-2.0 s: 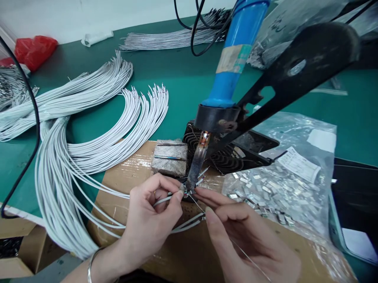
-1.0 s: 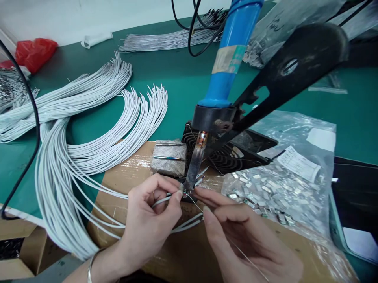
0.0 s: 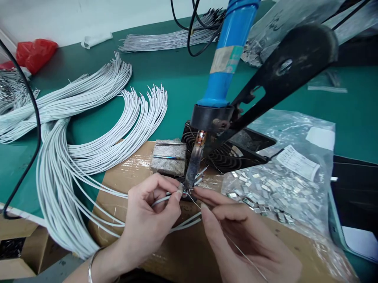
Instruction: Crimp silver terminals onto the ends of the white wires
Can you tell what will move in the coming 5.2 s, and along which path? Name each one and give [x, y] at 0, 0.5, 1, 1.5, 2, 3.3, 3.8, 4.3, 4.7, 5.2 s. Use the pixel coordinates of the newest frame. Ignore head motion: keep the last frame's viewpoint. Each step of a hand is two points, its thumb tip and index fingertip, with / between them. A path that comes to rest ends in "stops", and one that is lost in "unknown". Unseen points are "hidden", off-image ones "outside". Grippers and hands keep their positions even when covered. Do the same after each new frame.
white wire: [161, 200] [161, 201] [160, 200] [161, 201] [162, 201] [162, 200] [161, 201] [162, 202] [161, 204] [165, 241]
thin solder wire: [237, 248] [237, 248] [238, 249] [238, 248] [236, 246] [237, 248] [237, 247] [236, 248] [236, 250] [301, 247]
left hand: [180, 194]/[178, 199] [181, 195]/[178, 200] [180, 191]/[176, 199] [182, 194]/[179, 200] [181, 192]/[180, 199] [179, 191]/[180, 200] [181, 192]/[181, 201] [183, 195]/[181, 201] [183, 193]/[178, 202] [183, 228]/[189, 240]
right hand: [201, 205]/[206, 222] [200, 206]/[205, 222] [201, 207]/[205, 224] [201, 206]/[206, 222] [199, 205]/[204, 221] [198, 204]/[201, 217] [197, 202]/[199, 213] [199, 204]/[200, 218] [199, 205]/[201, 220] [329, 241]/[271, 214]

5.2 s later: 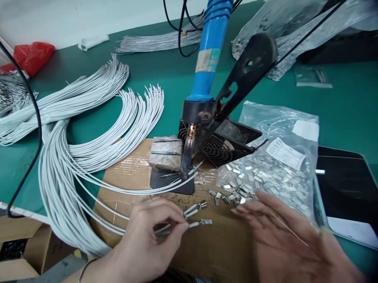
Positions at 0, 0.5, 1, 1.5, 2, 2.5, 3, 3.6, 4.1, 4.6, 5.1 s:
white wire: [164, 231] [165, 240] hidden hidden hidden hidden hidden hidden hidden hidden hidden
white wire: hidden hidden [171, 257] [149, 224] [155, 223] [157, 235] [159, 238] [154, 236] [155, 240] [152, 236] [155, 238]
thin solder wire: [286, 228] [271, 239] [258, 248] [245, 262] [234, 269] [256, 264] [246, 279] [239, 279] [234, 276] [228, 273] outside
silver terminal: hidden [212, 194] [213, 195] [198, 221] [180, 227] [209, 229] [186, 238] [179, 235] [180, 247] [180, 244] [181, 249]
left hand: [180, 218]/[186, 228] [143, 196]/[149, 198] [157, 275]/[167, 257] [178, 216]/[169, 223] [182, 220]/[173, 231] [182, 223]/[174, 236] [187, 230]/[175, 244] [178, 231]/[173, 246] [181, 237]/[175, 254] [180, 232]/[168, 244] [181, 241]/[167, 246]
right hand: [310, 221]/[260, 200] [253, 230]/[219, 222] [214, 200]/[215, 205] [199, 219]/[198, 221] [182, 222]/[176, 217] [206, 218]/[195, 215] [189, 237]/[179, 232] [189, 238]/[178, 229] [215, 244]/[202, 244] [181, 237]/[176, 236] [183, 244]/[174, 243]

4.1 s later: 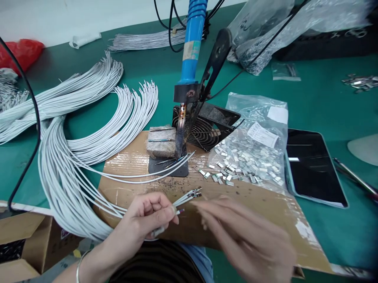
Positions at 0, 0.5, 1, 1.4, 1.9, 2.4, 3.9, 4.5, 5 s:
white wire: [156, 211] [154, 207] [156, 209] [158, 209] [163, 209] [161, 202] [161, 205] [162, 208] [161, 212]
thin solder wire: [220, 226] [216, 223] [219, 232] [225, 244] [232, 224] [224, 226] [214, 221] [222, 227] [221, 238]
silver terminal: [178, 212] [177, 208] [178, 213] [179, 216] [186, 221] [184, 208] [182, 202] [185, 208] [185, 208]
left hand: [178, 205]/[174, 221] [177, 200]/[167, 213] [178, 207]/[167, 216] [178, 214]/[170, 218] [184, 220]/[175, 224] [180, 201]/[172, 211] [176, 194]/[173, 206] [180, 201]/[174, 215] [177, 199]/[177, 209]
right hand: [206, 207]/[195, 204] [178, 204]/[173, 204] [180, 211]/[172, 209] [186, 220]/[176, 221] [186, 214]/[183, 227] [184, 207]/[180, 208] [181, 198]/[179, 202] [185, 204]/[183, 208] [186, 206]/[181, 208]

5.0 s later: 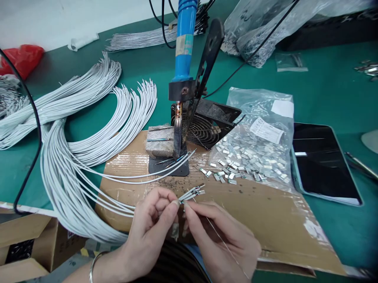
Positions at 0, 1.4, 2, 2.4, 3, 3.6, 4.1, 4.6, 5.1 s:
white wire: [161, 213] [159, 198] [160, 200] [162, 203] [163, 206] [155, 200] [159, 202] [160, 199] [162, 198]
thin solder wire: [221, 240] [227, 218] [220, 215] [224, 217] [223, 230] [237, 224] [226, 216] [224, 219] [223, 222]
silver terminal: [184, 209] [188, 195] [182, 204] [184, 204] [184, 204] [206, 210] [186, 196] stops
left hand: [176, 200]/[176, 210] [177, 189]/[172, 198] [177, 190]/[174, 200] [179, 193]/[177, 203] [179, 190]/[177, 204] [175, 187]/[170, 200] [179, 194]/[176, 203] [180, 192]/[177, 201] [181, 191]/[179, 200]
right hand: [185, 207]/[181, 209] [191, 192]/[189, 193] [182, 194]/[180, 200] [183, 194]/[181, 200] [185, 199]/[182, 207] [208, 204]/[203, 208] [188, 192]/[185, 191] stops

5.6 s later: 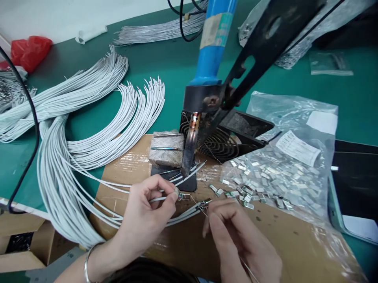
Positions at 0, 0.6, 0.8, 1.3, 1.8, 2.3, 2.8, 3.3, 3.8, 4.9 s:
white wire: [158, 200] [159, 187] stops
thin solder wire: [241, 259] [233, 232] [234, 231] [237, 231] [238, 232] [238, 234] stops
silver terminal: [182, 197] [184, 182] stops
left hand: [182, 194]/[174, 201] [185, 182]/[178, 187] [184, 179]/[177, 185] [183, 177]/[177, 183] [184, 177]/[178, 183] [180, 178]/[177, 184] [181, 178]/[177, 183] [181, 179]/[178, 185] [179, 178]/[178, 185] [178, 178]/[177, 190]
right hand: [210, 210]/[210, 230] [202, 198]/[206, 216] [201, 195]/[205, 214] [203, 194]/[208, 215] [201, 193]/[207, 214] [200, 194]/[206, 213] [199, 194]/[204, 213] stops

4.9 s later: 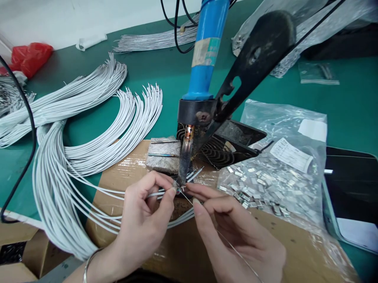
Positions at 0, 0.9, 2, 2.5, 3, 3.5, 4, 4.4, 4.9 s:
white wire: [155, 194] [159, 194] [160, 207] [162, 205] [164, 202] [164, 199] [164, 199] [165, 199] [163, 196]
thin solder wire: [232, 246] [227, 248] [230, 245] [230, 241] [227, 240] [224, 239] [225, 239] [225, 239] [224, 244]
silver terminal: [181, 189] [183, 189] [184, 198] [185, 200] [185, 201] [184, 200] [184, 199] [184, 199] [184, 194]
left hand: [175, 186]/[174, 198] [175, 190]/[176, 196] [175, 195]/[175, 201] [181, 194]/[179, 203] [186, 196]/[175, 203] [185, 195]/[174, 200] [185, 193]/[174, 201] [184, 195]/[175, 201] [181, 193]/[169, 198]
right hand: [195, 201]/[198, 221] [194, 201]/[195, 222] [189, 192]/[187, 212] [190, 192]/[187, 213] [189, 193]/[186, 214] [187, 194]/[186, 214] [188, 193]/[186, 213] [188, 193]/[186, 214] [196, 193]/[185, 203]

